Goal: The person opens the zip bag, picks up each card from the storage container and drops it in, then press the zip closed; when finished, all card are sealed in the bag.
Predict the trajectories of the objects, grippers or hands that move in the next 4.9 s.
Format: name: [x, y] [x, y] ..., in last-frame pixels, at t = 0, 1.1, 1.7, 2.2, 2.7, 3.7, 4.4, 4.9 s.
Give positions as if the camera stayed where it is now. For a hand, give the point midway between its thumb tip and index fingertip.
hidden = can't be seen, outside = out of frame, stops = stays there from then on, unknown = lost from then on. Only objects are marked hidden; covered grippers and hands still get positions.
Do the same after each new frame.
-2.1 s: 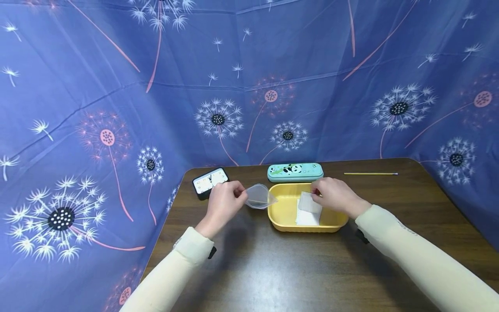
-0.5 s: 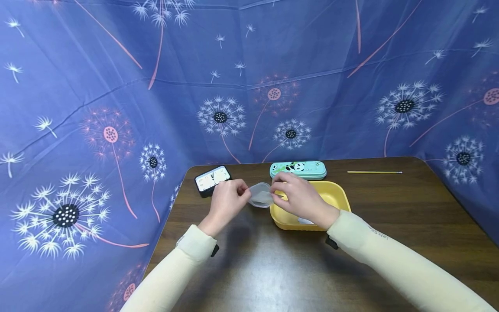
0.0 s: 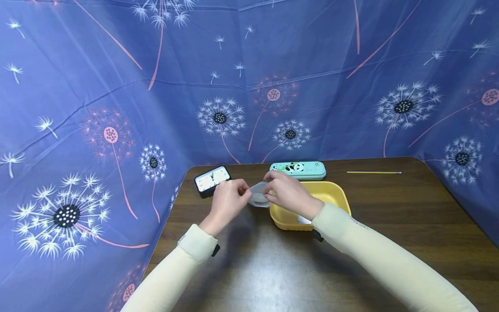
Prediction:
thin white card: [304, 220] [304, 220] [304, 220] [304, 220] [304, 220] [311, 207] [312, 203] [311, 199]
right hand: [269, 196] [273, 197] [292, 184] [310, 196] [318, 209] [318, 204] [318, 193] [315, 189]

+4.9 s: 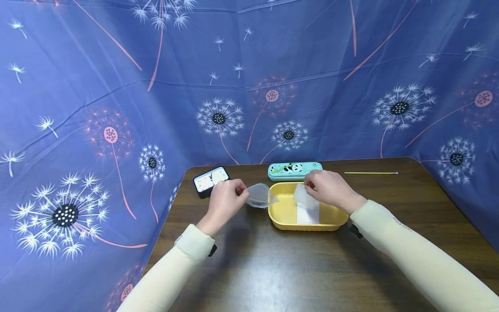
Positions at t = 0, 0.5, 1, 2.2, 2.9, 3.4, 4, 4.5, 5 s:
thin white card: [305, 196] [285, 178] [268, 186] [259, 191] [258, 193] [258, 195] hidden hidden hidden
right hand: [313, 188] [304, 177] [289, 186] [268, 195] [265, 198] [265, 197] [280, 185] [306, 190] [315, 203]

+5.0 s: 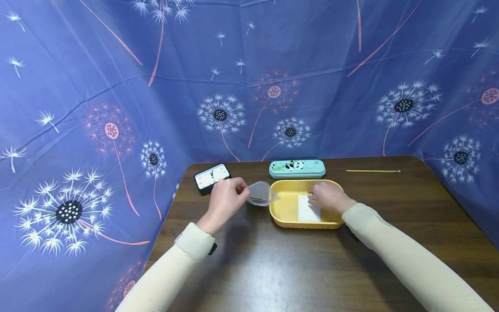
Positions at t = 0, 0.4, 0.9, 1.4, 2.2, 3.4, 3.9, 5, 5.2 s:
thin white card: [309, 209] [309, 209] [309, 206] [310, 205] [284, 179] [260, 193] [259, 194] hidden hidden
right hand: [317, 201] [316, 206] [318, 199] [320, 195] [302, 175] [269, 196] [265, 197] [290, 185] [300, 185]

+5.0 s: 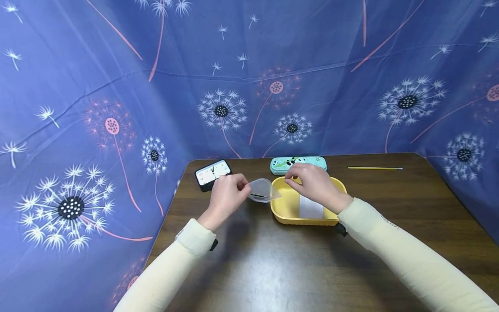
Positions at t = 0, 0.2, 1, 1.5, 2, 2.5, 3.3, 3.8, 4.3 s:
thin white card: [310, 208] [310, 208] [310, 208] [310, 208] [310, 208] [311, 206] [311, 197] [296, 183] [276, 179]
right hand: [292, 183] [301, 183] [319, 204] [319, 205] [319, 202] [320, 202] [324, 192] [314, 182] [300, 180]

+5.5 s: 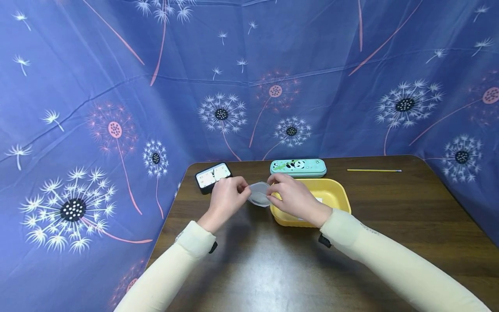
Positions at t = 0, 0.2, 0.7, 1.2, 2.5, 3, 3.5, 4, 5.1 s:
thin white card: [310, 210] [310, 210] [310, 210] [310, 210] [310, 210] [310, 210] [309, 207] [311, 203] [276, 183]
right hand: [272, 198] [269, 197] [264, 199] [264, 194] [317, 202] [319, 207] [319, 201] [321, 194] [297, 183]

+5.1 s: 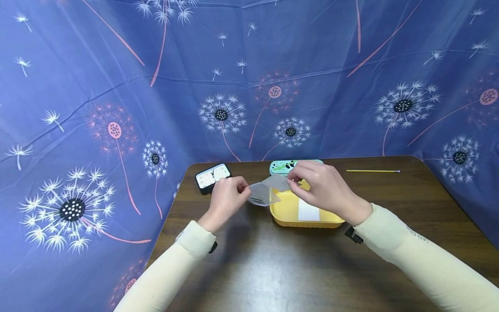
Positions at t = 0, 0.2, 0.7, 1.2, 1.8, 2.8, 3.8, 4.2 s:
thin white card: [277, 182] [269, 189] [262, 193] [260, 193] [259, 194] hidden hidden hidden
right hand: [297, 183] [290, 189] [280, 194] [271, 193] [267, 196] [272, 189] [316, 201] [316, 208]

